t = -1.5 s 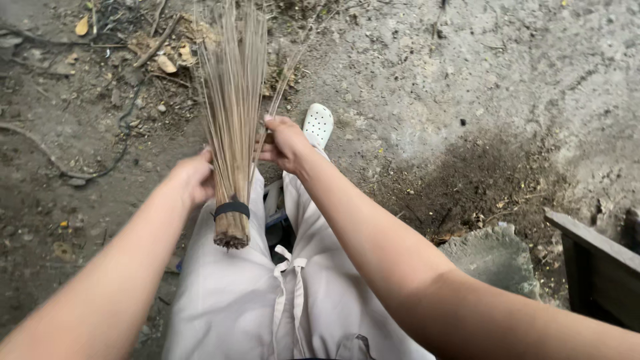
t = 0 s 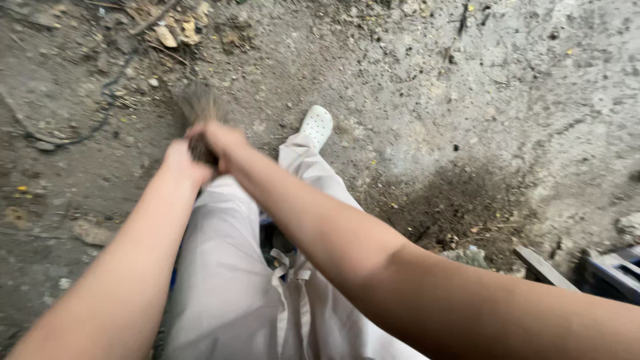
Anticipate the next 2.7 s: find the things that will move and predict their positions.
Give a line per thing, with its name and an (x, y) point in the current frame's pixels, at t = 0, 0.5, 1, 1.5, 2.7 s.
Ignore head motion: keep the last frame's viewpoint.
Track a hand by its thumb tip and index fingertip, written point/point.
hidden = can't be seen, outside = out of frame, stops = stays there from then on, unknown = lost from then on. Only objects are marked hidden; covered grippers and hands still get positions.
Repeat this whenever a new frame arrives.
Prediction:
stick broom with black band: (201, 118) (154, 109) (155, 64) (51, 100) outside
left hand: (198, 132)/(218, 121) (135, 148)/(158, 143) (141, 98)/(157, 101) (61, 123)/(77, 114) outside
right hand: (188, 131)/(193, 134) (127, 150)/(146, 135) (115, 89)/(128, 89) (27, 110)/(58, 128) outside

